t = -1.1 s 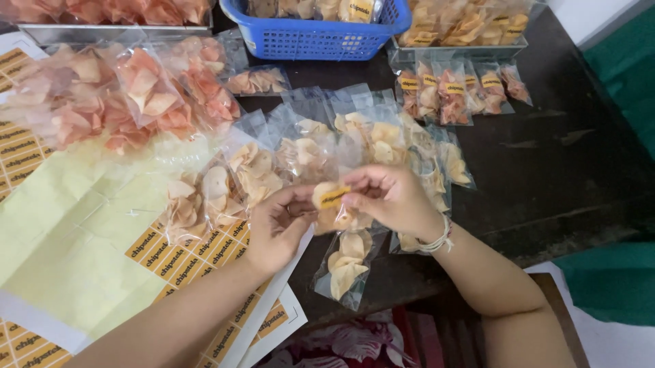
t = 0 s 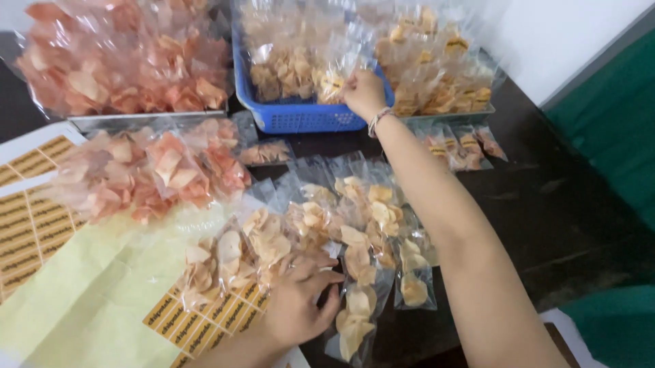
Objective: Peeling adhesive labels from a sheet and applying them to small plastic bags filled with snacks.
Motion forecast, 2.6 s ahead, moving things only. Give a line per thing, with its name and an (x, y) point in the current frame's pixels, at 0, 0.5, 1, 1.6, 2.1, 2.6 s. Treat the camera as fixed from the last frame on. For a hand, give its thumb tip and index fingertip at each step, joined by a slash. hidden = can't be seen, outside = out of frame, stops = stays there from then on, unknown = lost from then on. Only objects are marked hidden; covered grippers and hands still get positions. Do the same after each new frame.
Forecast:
labeled bag of pale chips: (337, 84) (340, 77) (348, 84) (347, 116) hidden hidden
small clear bag of pale chips: (355, 321) (355, 321) (355, 321) (355, 321) (356, 312) (323, 313)
small clear bag of pale chips: (358, 258) (358, 258) (358, 258) (358, 258) (358, 258) (355, 229)
left hand: (335, 286)/(342, 277) (330, 285)/(340, 260) (333, 291)/(337, 250) (337, 303)/(337, 267) (366, 344)/(339, 285) (333, 342)/(316, 293)
right hand: (348, 88)/(347, 90) (345, 97)/(347, 100) (341, 106)/(348, 92) (362, 259)/(351, 226) (387, 309)/(379, 272) (368, 269)/(357, 258)

